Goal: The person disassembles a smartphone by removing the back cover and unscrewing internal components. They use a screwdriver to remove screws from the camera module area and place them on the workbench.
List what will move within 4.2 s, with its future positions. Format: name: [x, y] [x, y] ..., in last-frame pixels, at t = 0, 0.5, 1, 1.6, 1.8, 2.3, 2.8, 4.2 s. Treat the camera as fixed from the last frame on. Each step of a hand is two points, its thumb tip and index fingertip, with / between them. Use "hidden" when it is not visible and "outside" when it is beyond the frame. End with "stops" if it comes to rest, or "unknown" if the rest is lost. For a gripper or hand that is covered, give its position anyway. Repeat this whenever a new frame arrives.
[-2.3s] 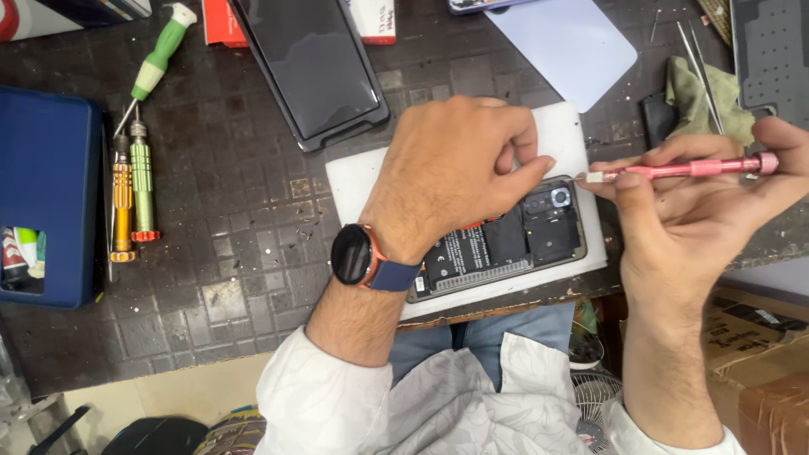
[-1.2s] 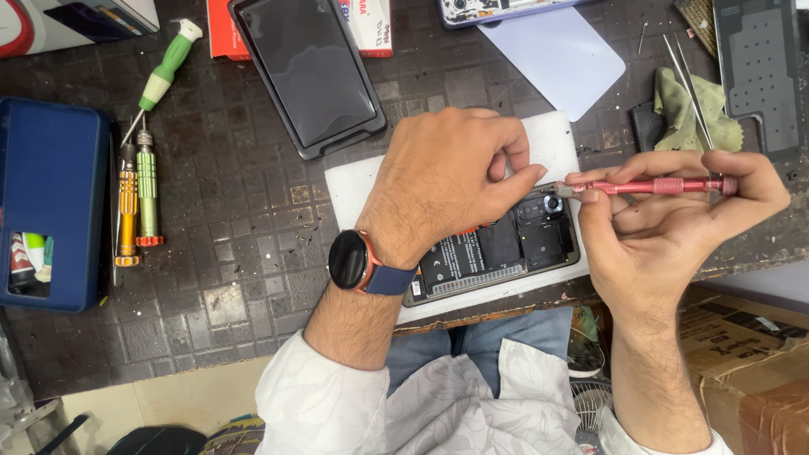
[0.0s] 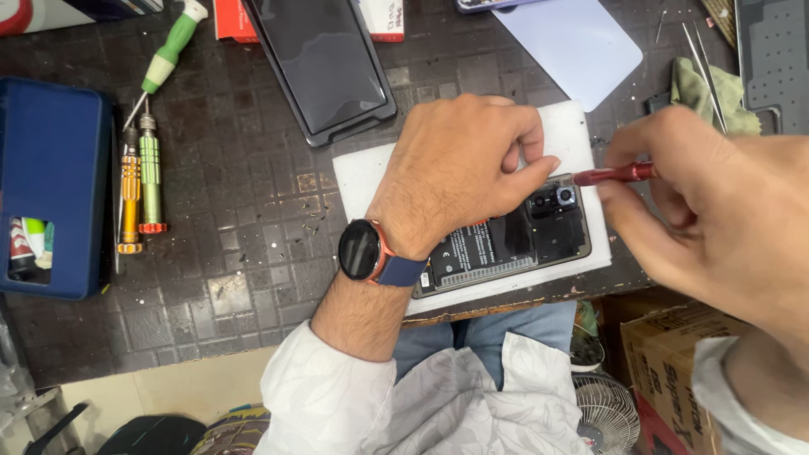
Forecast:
red precision screwdriver: [627, 173] [619, 165] [622, 164] [624, 163] [637, 170] [577, 178] [210, 244] [661, 227]
left hand: [545, 164]/[519, 159] [548, 168]/[519, 160] [542, 165]/[522, 160] [550, 165]/[521, 160] [549, 166]/[519, 163] [527, 166]/[515, 161] [547, 164]/[519, 157] [546, 154]/[520, 155]
right hand: [599, 184]/[627, 159] [597, 183]/[637, 159] [581, 194]/[588, 171] [612, 185]/[643, 152] [598, 193]/[660, 173] [564, 208]/[564, 165] [217, 277]/[164, 215] [610, 222]/[711, 216]

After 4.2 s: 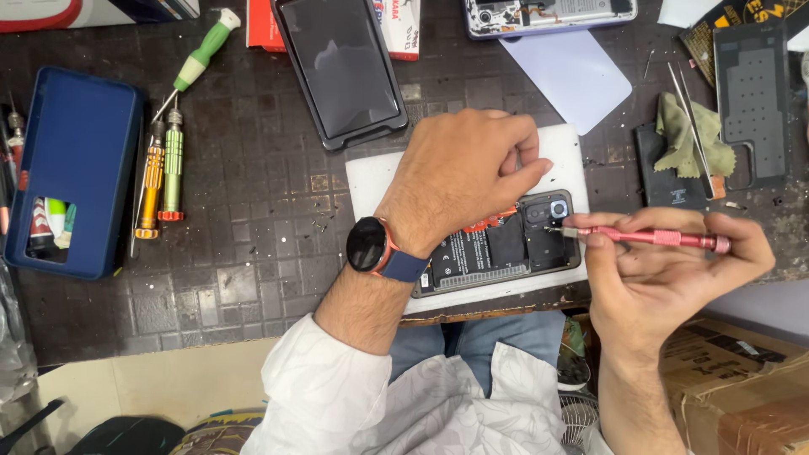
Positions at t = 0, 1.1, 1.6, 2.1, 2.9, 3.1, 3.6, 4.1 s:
red precision screwdriver: [646, 236] [653, 239] [651, 241] [648, 240] [605, 249] [595, 227] [622, 215] [629, 226]
right hand: [600, 230]/[691, 227] [606, 232]/[723, 227] [604, 234]/[721, 232] [601, 232]/[717, 234] [579, 234]/[640, 239] [600, 229]/[619, 206] [597, 243]/[636, 225] [594, 239]/[651, 230]

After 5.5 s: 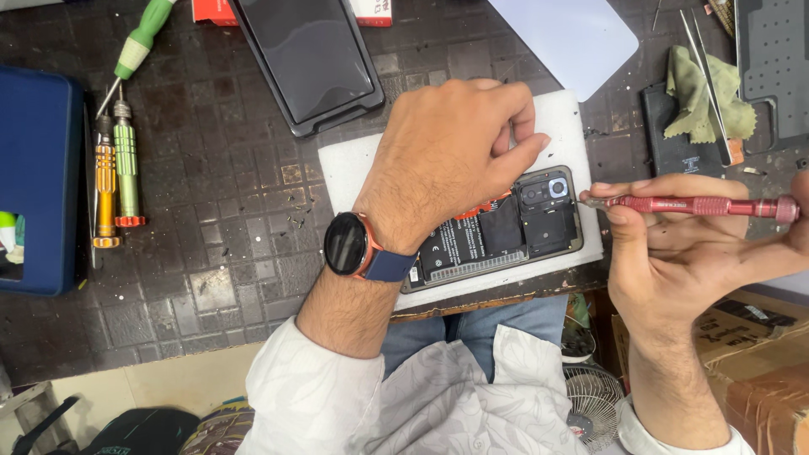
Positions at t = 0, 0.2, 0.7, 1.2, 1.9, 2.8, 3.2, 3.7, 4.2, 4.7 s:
red precision screwdriver: [689, 205] [685, 206] [690, 206] [680, 208] [659, 192] [669, 193] [674, 198] [725, 150] [701, 190] [694, 186]
right hand: [626, 210]/[772, 200] [623, 202]/[763, 198] [629, 204]/[770, 196] [616, 208]/[754, 207] [648, 214]/[653, 177] [632, 210]/[687, 199] [626, 210]/[688, 198] [728, 132]/[693, 132] [661, 185]/[764, 161] [653, 190]/[756, 153]

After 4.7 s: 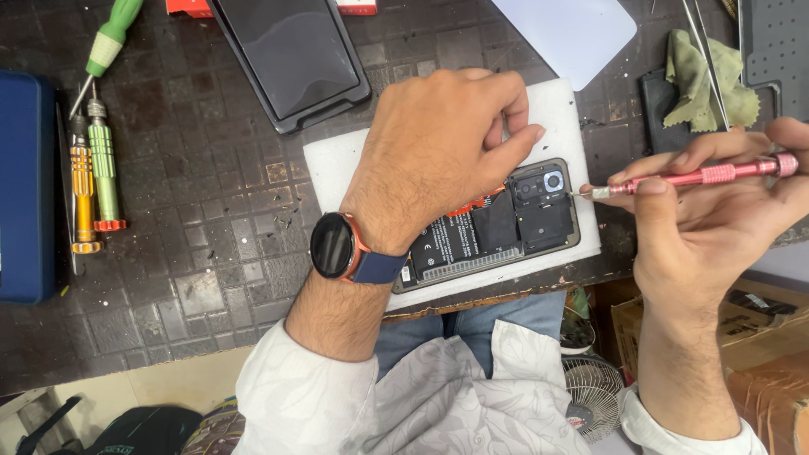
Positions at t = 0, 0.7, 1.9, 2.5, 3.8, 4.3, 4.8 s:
red precision screwdriver: [693, 178] [668, 137] [635, 157] [628, 146] [722, 127] [713, 138] [706, 142]
left hand: [535, 129]/[504, 129] [535, 135]/[504, 127] [532, 132]/[505, 129] [536, 133]/[507, 131] [264, 174]/[243, 158] [248, 233]/[241, 224] [256, 238]/[247, 231]
right hand: [651, 183]/[757, 144] [631, 150]/[724, 106] [598, 163]/[618, 139] [604, 172]/[640, 150] [659, 139]/[789, 102] [646, 137]/[774, 108] [647, 141]/[768, 113]

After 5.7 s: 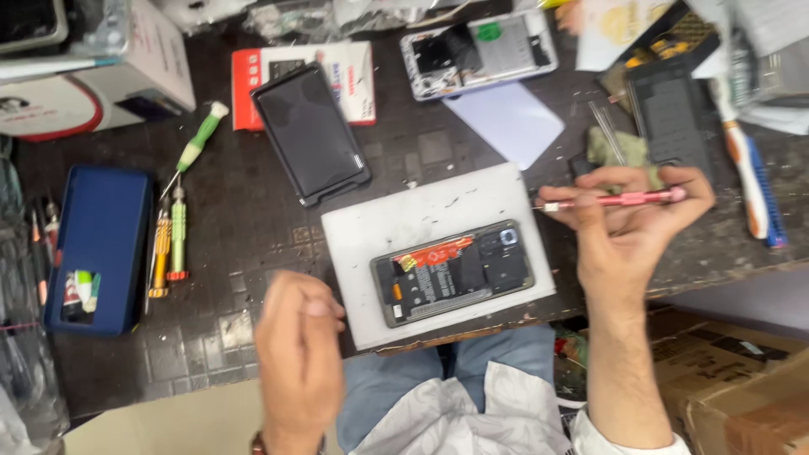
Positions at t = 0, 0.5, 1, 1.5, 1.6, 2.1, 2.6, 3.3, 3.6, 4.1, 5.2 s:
red precision screwdriver: [616, 200] [619, 214] [616, 340] [596, 366] [592, 366] [591, 387] [592, 273] [533, 220] [502, 230] [530, 213] [578, 245]
left hand: [321, 291]/[331, 303] [515, 387]/[510, 378] [472, 350]/[490, 380] [485, 351]/[506, 371] [484, 351]/[506, 371] [486, 350]/[502, 372] [445, 336]/[453, 342] [405, 296]/[410, 304] [407, 296]/[410, 306] [408, 296]/[411, 308] [302, 286]/[283, 279]
right hand: [586, 187]/[658, 171] [578, 219]/[672, 182] [563, 345]/[701, 300] [536, 364]/[660, 341] [535, 365]/[656, 340] [526, 371]/[646, 383] [542, 265]/[657, 250] [499, 227]/[564, 190] [499, 229]/[513, 211] [510, 223]/[562, 200] [556, 236]/[609, 234]

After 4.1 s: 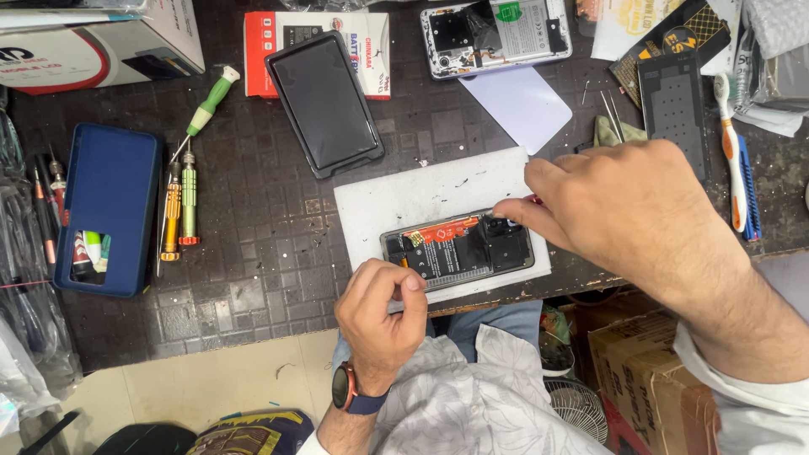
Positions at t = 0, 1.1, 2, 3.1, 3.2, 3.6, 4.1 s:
red precision screwdriver: [533, 200] [575, 231] [637, 290] [602, 371] [603, 370] [566, 384] [538, 366]
left hand: [411, 273]/[413, 284] [308, 260]/[290, 252] [400, 306]/[425, 317] [467, 332]/[479, 338] [465, 341]/[478, 340] [434, 308]/[463, 325] [442, 314]/[474, 316]
right hand: [514, 208]/[564, 189] [554, 222]/[604, 223] [594, 282]/[693, 268] [546, 362]/[676, 353] [546, 360]/[676, 351] [501, 374]/[609, 365] [488, 351]/[567, 356]

